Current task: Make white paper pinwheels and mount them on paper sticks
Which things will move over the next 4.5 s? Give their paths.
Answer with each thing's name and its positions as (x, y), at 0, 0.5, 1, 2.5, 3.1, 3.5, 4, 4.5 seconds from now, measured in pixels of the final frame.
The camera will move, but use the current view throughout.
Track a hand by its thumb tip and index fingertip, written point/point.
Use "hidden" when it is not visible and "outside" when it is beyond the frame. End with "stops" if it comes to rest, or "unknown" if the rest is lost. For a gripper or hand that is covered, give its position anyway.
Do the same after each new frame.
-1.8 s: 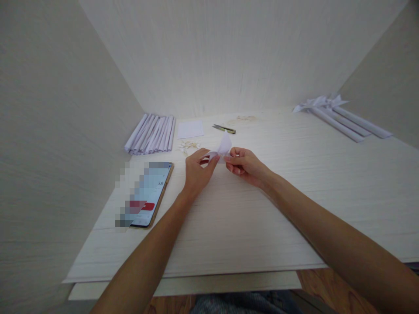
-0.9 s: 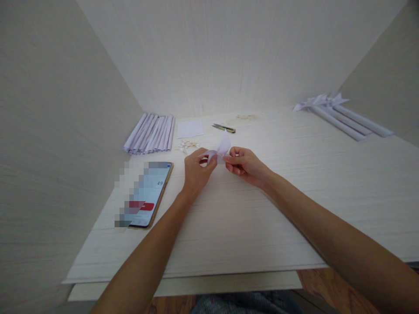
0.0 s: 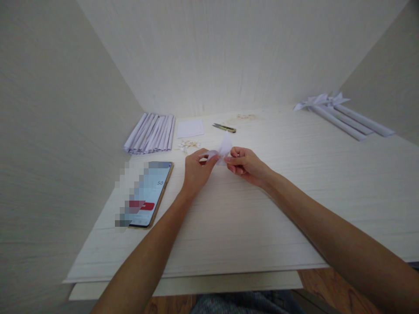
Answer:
right hand: (223, 160)/(237, 157) (221, 157)/(227, 160) (222, 158)/(223, 163) (222, 163)/(222, 168) (224, 158)/(222, 164) (224, 158)/(227, 163) (227, 159)/(227, 165) (223, 159)/(226, 162)

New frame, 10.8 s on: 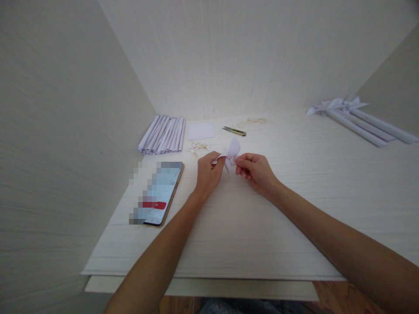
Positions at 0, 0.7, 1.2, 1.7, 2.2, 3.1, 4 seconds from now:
left hand: (225, 157)/(229, 163) (226, 156)/(233, 158) (228, 158)/(236, 161) (228, 158)/(237, 157) (228, 160)/(237, 162) (226, 157)/(229, 157) (230, 155)/(229, 156)
right hand: (233, 160)/(236, 167) (232, 161)/(234, 166) (235, 163)/(239, 161) (234, 162)/(244, 159) (233, 161)/(244, 159) (236, 157)/(234, 154) (230, 165)/(233, 154)

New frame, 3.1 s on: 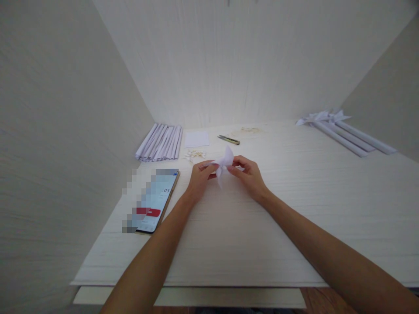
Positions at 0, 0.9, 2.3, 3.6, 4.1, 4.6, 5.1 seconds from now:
white paper pinwheel: (224, 165) (221, 165) (225, 165) (229, 161) (238, 157) (241, 156) (241, 155)
left hand: (219, 166)/(222, 166) (222, 164)/(222, 165) (223, 166)/(222, 168) (222, 161)/(226, 160) (216, 159)/(221, 161) (162, 132)/(164, 134) (164, 131)/(161, 131)
right hand: (228, 166)/(227, 163) (222, 174)/(226, 163) (225, 172)/(224, 167) (229, 166)/(227, 165) (234, 161)/(234, 158) (238, 157)/(237, 155) (240, 155)/(238, 153)

